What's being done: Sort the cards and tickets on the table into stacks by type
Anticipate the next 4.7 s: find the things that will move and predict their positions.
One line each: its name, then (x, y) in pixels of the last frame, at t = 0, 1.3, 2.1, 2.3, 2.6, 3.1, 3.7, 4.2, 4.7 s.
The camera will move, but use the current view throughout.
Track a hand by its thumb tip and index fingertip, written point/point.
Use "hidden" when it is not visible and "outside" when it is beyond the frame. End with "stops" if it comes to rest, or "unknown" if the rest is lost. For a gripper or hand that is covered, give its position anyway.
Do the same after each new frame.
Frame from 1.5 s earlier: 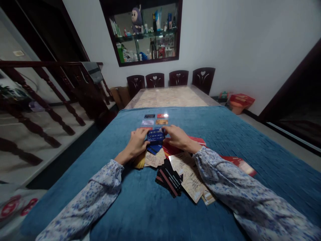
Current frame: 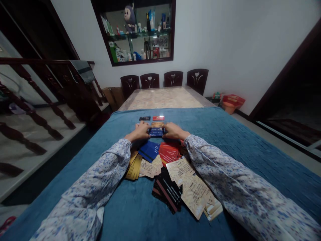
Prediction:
blue card with white text: (156, 132) (157, 132) (156, 134) (157, 134) (156, 134) (156, 138) stops
gold card: (132, 159) (132, 159) (132, 159) (132, 159) (132, 159) (132, 159) (132, 159) (132, 159) (120, 171)
left hand: (149, 137)/(152, 131) (149, 137)/(151, 135) (149, 137)/(151, 135) (149, 137)/(151, 135) (149, 136)/(150, 136) (146, 136)/(148, 134) (132, 145)/(136, 139) (120, 159)/(125, 153) (122, 170)/(122, 163)
right hand: (163, 137)/(162, 131) (164, 137)/(163, 134) (164, 138)/(163, 135) (164, 138)/(164, 135) (163, 138)/(163, 134) (162, 132)/(163, 131) (156, 134)/(153, 136) (142, 147)/(138, 148) (134, 161)/(127, 155)

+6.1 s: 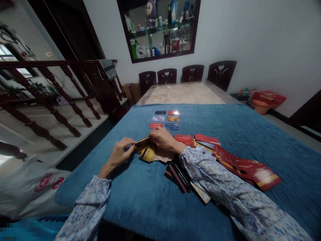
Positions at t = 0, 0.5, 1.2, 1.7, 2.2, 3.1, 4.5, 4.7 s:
gold card: (143, 142) (143, 141) (144, 138) (144, 137) (142, 135) (143, 138) (145, 136) (145, 136)
left hand: (134, 146)/(137, 145) (136, 144)/(138, 144) (140, 139)/(142, 139) (141, 137)/(144, 136) (141, 137)/(140, 135) (138, 141)/(139, 137) (139, 144)/(141, 132) (139, 143)/(141, 133)
right hand: (151, 139)/(147, 138) (152, 139)/(149, 138) (149, 135)/(148, 135) (150, 136)/(149, 135) (152, 138)/(149, 138) (153, 137)/(148, 134) (155, 140)/(151, 132) (155, 139)/(151, 132)

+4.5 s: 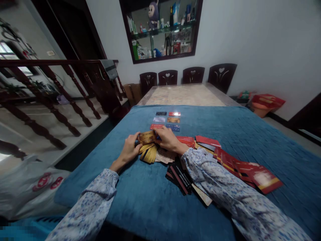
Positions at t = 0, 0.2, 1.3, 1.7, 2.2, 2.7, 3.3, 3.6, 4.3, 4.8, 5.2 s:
gold card: (147, 137) (147, 137) (161, 126) (168, 121) (172, 118) stops
left hand: (140, 144)/(141, 133) (140, 144)/(142, 133) (154, 131)/(156, 125) (161, 127)/(163, 122) (165, 123)/(167, 119) (166, 122)/(169, 119) (166, 122)/(168, 121) (167, 122)/(168, 122) (166, 122)/(167, 121) stops
right hand: (156, 141)/(152, 133) (156, 140)/(152, 133) (168, 131)/(168, 126) (173, 127)/(173, 123) (177, 123)/(178, 120) (178, 122)/(179, 120) (178, 123)/(178, 122) (179, 123)/(179, 122) (179, 123)/(178, 122) (179, 122)/(179, 121) (182, 119)/(179, 119)

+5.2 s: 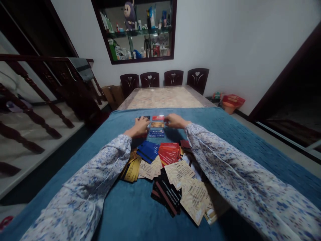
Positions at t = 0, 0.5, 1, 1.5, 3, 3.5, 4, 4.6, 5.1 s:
blue card with white text: (147, 151) (147, 151) (147, 151) (147, 150) (148, 147) (149, 145) stops
left hand: (147, 129)/(151, 127) (142, 135)/(146, 131) (139, 145)/(145, 144) (140, 151)/(146, 151) (144, 153)/(147, 153) (140, 148)/(148, 146) (140, 146)/(146, 139) stops
right hand: (166, 124)/(164, 124) (165, 129)/(163, 131) (159, 146)/(157, 144) (149, 164)/(152, 153) (152, 157)/(151, 152) (156, 149)/(154, 150) (158, 146)/(155, 140) stops

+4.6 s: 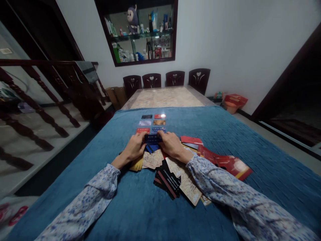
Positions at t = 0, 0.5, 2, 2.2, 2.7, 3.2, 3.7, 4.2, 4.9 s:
blue card with white text: (152, 139) (153, 139) (154, 135) (155, 133) (158, 128) stops
left hand: (144, 144)/(148, 135) (144, 143)/(148, 135) (145, 141)/(150, 130) (147, 139)/(151, 129) (150, 133)/(152, 128) (151, 134)/(154, 128) (151, 134)/(152, 132) stops
right hand: (161, 143)/(158, 135) (161, 144)/(157, 134) (161, 141)/(160, 134) (161, 138)/(161, 131) (163, 134)/(164, 128) (164, 135)/(164, 129) (164, 135)/(165, 131) stops

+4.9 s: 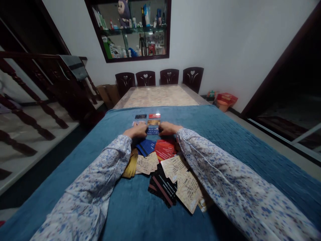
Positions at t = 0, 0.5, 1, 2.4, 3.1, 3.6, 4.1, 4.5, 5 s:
red card: (189, 142) (189, 142) (189, 142) (189, 141) (190, 141) (191, 139) (190, 135) stops
left hand: (144, 135)/(147, 133) (144, 135)/(147, 133) (145, 133)/(149, 130) (182, 144)/(182, 144) (181, 143)/(179, 148) (180, 136)/(180, 141) (177, 133)/(182, 135) (176, 134)/(184, 131) (175, 135)/(180, 129)
right hand: (159, 136)/(158, 132) (161, 135)/(159, 131) (171, 127)/(168, 128) (193, 142)/(191, 140) (193, 142)/(191, 143) (196, 139)/(190, 140) (197, 136)/(191, 136) (197, 135)/(191, 130) (195, 136)/(191, 129)

